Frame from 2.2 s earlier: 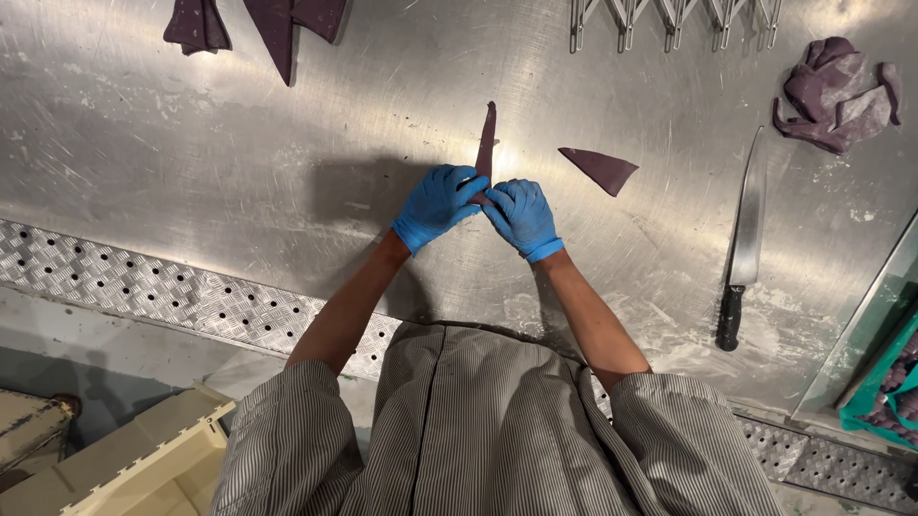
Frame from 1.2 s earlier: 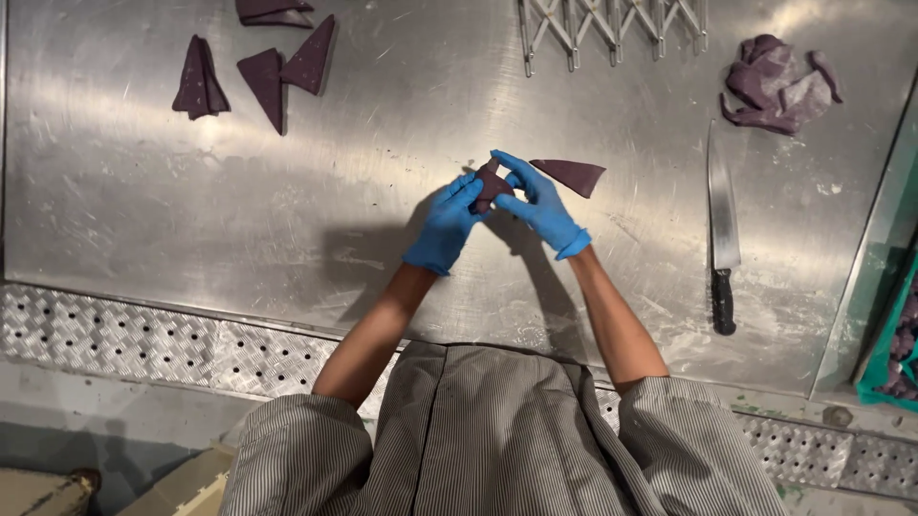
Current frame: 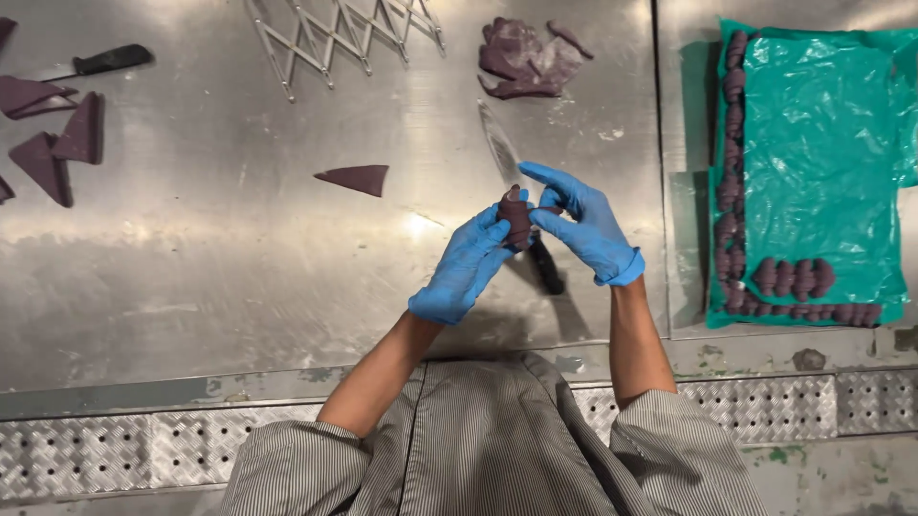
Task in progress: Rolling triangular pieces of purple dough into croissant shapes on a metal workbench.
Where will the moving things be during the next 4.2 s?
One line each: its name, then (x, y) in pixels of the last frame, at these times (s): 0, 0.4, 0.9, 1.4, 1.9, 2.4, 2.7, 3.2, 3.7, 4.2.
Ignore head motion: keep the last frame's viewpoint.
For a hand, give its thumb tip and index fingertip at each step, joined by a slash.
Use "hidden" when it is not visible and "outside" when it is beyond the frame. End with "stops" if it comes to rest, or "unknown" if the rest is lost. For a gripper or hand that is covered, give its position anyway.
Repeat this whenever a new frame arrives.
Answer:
purple dough piece: (514, 218) (578, 209) (584, 205) (561, 220) (714, 244) (787, 221) (843, 207) stops
purple dough piece: (357, 178) (357, 178) (357, 178) (357, 178) (357, 178) (357, 178) (357, 178) (440, 87) (431, 67) (337, 136)
left hand: (504, 222)/(520, 199) (620, 212)/(619, 184) (626, 194)/(630, 176) (596, 193)/(611, 180) (664, 221)/(659, 219) (527, 189)/(525, 185) (409, 152)/(396, 150) (426, 106)/(429, 86) (415, 84)/(405, 79) (309, 146)/(308, 137)
right hand: (535, 222)/(527, 172) (649, 208)/(644, 156) (658, 193)/(657, 148) (621, 207)/(619, 180) (761, 224)/(754, 224) (825, 189)/(820, 189) (906, 248)/(908, 244) (745, 210)/(698, 207) (681, 208)/(625, 217) (557, 141)/(512, 169)

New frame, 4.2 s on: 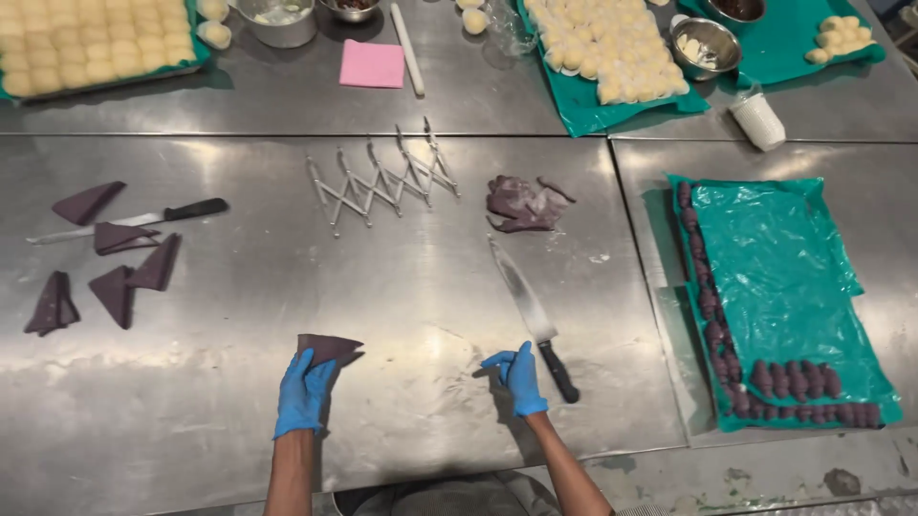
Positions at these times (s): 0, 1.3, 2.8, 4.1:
purple dough piece: (328, 348) (296, 368) stops
left hand: (309, 352)/(311, 342) (443, 427)/(450, 411) (476, 425)/(469, 422) (497, 423)/(518, 395)
right hand: (523, 340)/(487, 364) (518, 390)/(478, 334) (519, 409)/(506, 366) (562, 407)/(561, 388)

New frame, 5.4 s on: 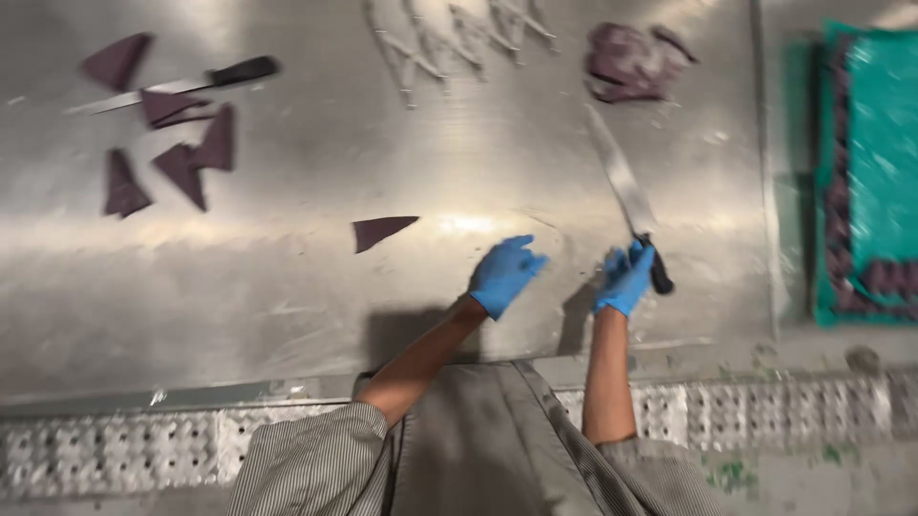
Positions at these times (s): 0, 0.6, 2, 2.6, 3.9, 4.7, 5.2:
purple dough piece: (380, 231) (388, 229) (355, 249) (340, 223) (342, 235) (330, 239) (347, 236)
left hand: (546, 262)/(534, 238) (396, 235)/(392, 232) (401, 281)/(390, 284) (444, 307)/(419, 265) (399, 287)/(394, 280) (398, 274)/(393, 259) (411, 286)/(401, 278)
right hand: (652, 249)/(634, 242) (592, 229)/(578, 234) (402, 230)/(396, 227) (388, 189)/(384, 190) (427, 282)/(424, 268) (418, 272)/(416, 263) (419, 285)/(420, 269)

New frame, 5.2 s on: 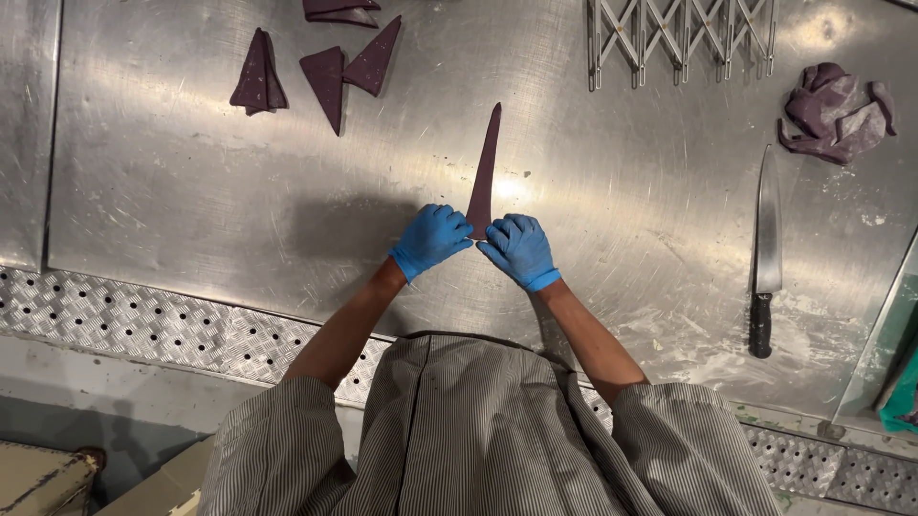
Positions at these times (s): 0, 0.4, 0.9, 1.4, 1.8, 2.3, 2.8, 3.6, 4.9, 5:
purple dough piece: (483, 186) (483, 181) (483, 175) (481, 178) (480, 173) (479, 167) (476, 160) (497, 193) (820, 444) (843, 448)
left hand: (472, 243)/(465, 231) (474, 231)/(464, 226) (476, 227)/(463, 219) (470, 230)/(464, 225) (474, 228)/(471, 215) (475, 221)/(475, 201) (471, 203)/(475, 179) (487, 189)/(508, 181) (810, 444)/(806, 421) (825, 445)/(826, 424)
right hand: (481, 245)/(490, 230) (482, 233)/(494, 226) (477, 227)/(495, 224) (482, 232)/(487, 223) (481, 227)/(484, 218) (477, 219)/(482, 207) (476, 205)/(483, 189) (507, 203)/(531, 148) (842, 467)/(864, 428) (872, 474)/(889, 431)

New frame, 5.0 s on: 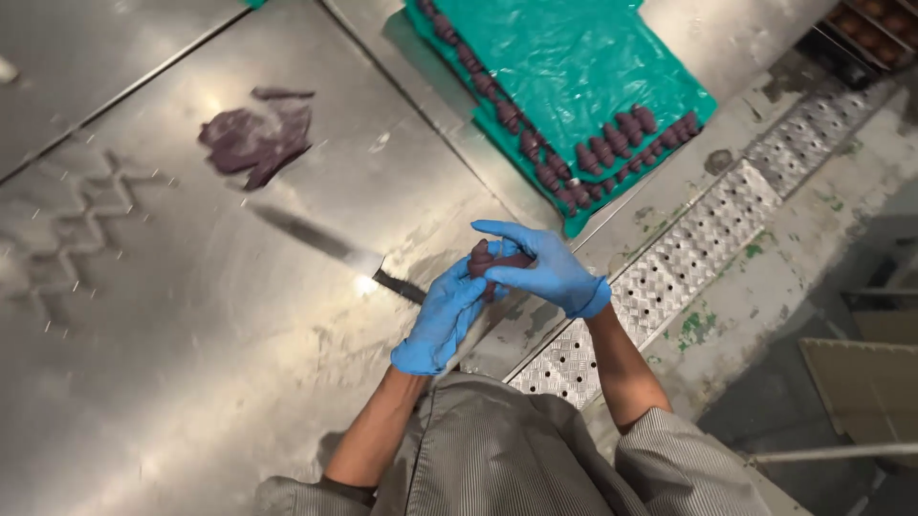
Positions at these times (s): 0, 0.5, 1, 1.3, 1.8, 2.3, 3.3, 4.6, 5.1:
purple dough piece: (485, 267) (558, 145) (665, 62) (695, 45) (646, 100) (649, 151) hidden (649, 187) (649, 187)
purple dough piece: outside outside outside outside outside outside outside outside (69, 501)
left hand: (480, 277)/(490, 247) (525, 193)/(530, 169) (605, 134)/(598, 114) (613, 126)/(601, 109) (586, 157)/(578, 145) (594, 188)/(565, 189) (482, 262)/(460, 238) (103, 453)/(95, 456) (101, 442)/(102, 441)
right hand: (489, 275)/(476, 226) (556, 185)/(542, 140) (628, 119)/(600, 82) (639, 109)/(620, 71) (601, 161)/(585, 138) (631, 170)/(626, 172) (443, 184)/(417, 171) (504, 342)/(503, 328) (485, 306)/(478, 293)

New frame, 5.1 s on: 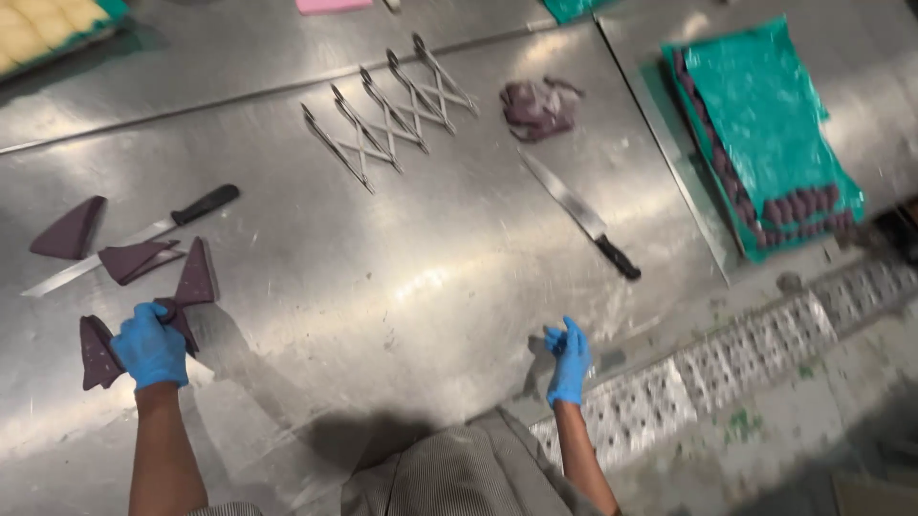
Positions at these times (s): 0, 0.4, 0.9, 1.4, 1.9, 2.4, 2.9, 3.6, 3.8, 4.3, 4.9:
purple dough piece: (175, 320) (172, 325) (315, 345) (391, 341) (388, 337) (369, 331) (369, 312) (364, 308) (355, 316) stops
left hand: (161, 324)/(162, 322) (163, 317)/(165, 308) (330, 359)/(329, 343) (395, 356)/(388, 340) (403, 359)/(411, 353) (441, 383)/(411, 347) (443, 388)/(417, 350) (436, 384)/(421, 339) (391, 376)/(374, 352) (375, 369)/(381, 362) (386, 351)/(383, 332)
right hand: (573, 328)/(566, 318) (556, 322)/(546, 314) (401, 328)/(359, 381) (405, 340)/(402, 340) (392, 322)/(388, 325) (388, 322)/(381, 321) (377, 269)/(372, 275) (372, 240)/(365, 241) (400, 333)/(396, 310) (416, 357)/(413, 348) (405, 347)/(402, 332)

